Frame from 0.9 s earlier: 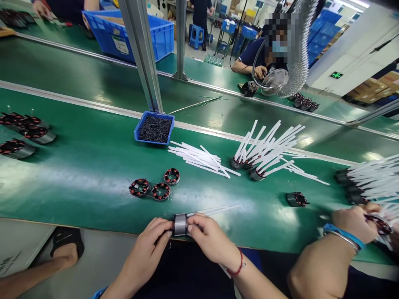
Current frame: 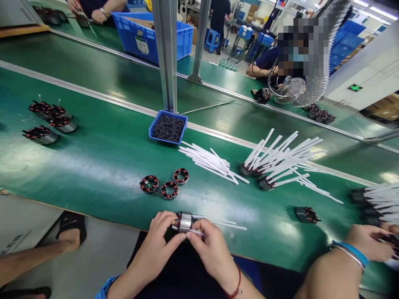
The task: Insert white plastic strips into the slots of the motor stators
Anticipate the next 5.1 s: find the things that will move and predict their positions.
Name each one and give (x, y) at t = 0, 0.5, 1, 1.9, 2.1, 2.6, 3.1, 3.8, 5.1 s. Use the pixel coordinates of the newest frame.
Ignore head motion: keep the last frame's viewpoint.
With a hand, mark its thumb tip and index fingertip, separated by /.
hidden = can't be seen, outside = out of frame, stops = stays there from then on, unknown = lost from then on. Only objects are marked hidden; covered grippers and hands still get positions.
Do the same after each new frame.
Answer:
metal motor stator with copper windings: (184, 222) (184, 223) (182, 227) (190, 219) (189, 221) (189, 222) (189, 223) (190, 231) (199, 226)
white plastic strip: (198, 232) (206, 237) (210, 242) hidden hidden hidden hidden hidden hidden
white plastic strip: hidden hidden (213, 165) (216, 227) (218, 219) (215, 222) (201, 219) (205, 232) (212, 237)
left hand: (183, 232)/(182, 227) (180, 233)/(181, 231) (177, 237)/(178, 235) (182, 228)/(185, 222) (182, 228)/(185, 222) (182, 230)/(185, 223) (180, 236)/(186, 224) (179, 235)/(185, 242) (193, 235)/(193, 234)
right hand: (190, 234)/(192, 237) (204, 217)/(197, 210) (217, 175)/(217, 176) (228, 228)/(222, 229) (227, 228)/(219, 223) (224, 229)/(217, 224) (202, 224)/(200, 234) (194, 237)/(196, 235) (212, 237)/(200, 233)

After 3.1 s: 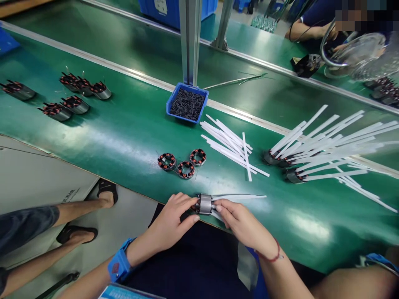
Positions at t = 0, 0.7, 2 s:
metal motor stator with copper windings: (204, 204) (205, 212) (214, 208)
white plastic strip: (216, 203) (220, 215) (227, 221)
left hand: (194, 215)/(200, 204) (194, 214)/(199, 221) (207, 215)/(208, 215)
right hand: (218, 207)/(214, 216) (209, 218)/(211, 217) (227, 221)/(214, 214)

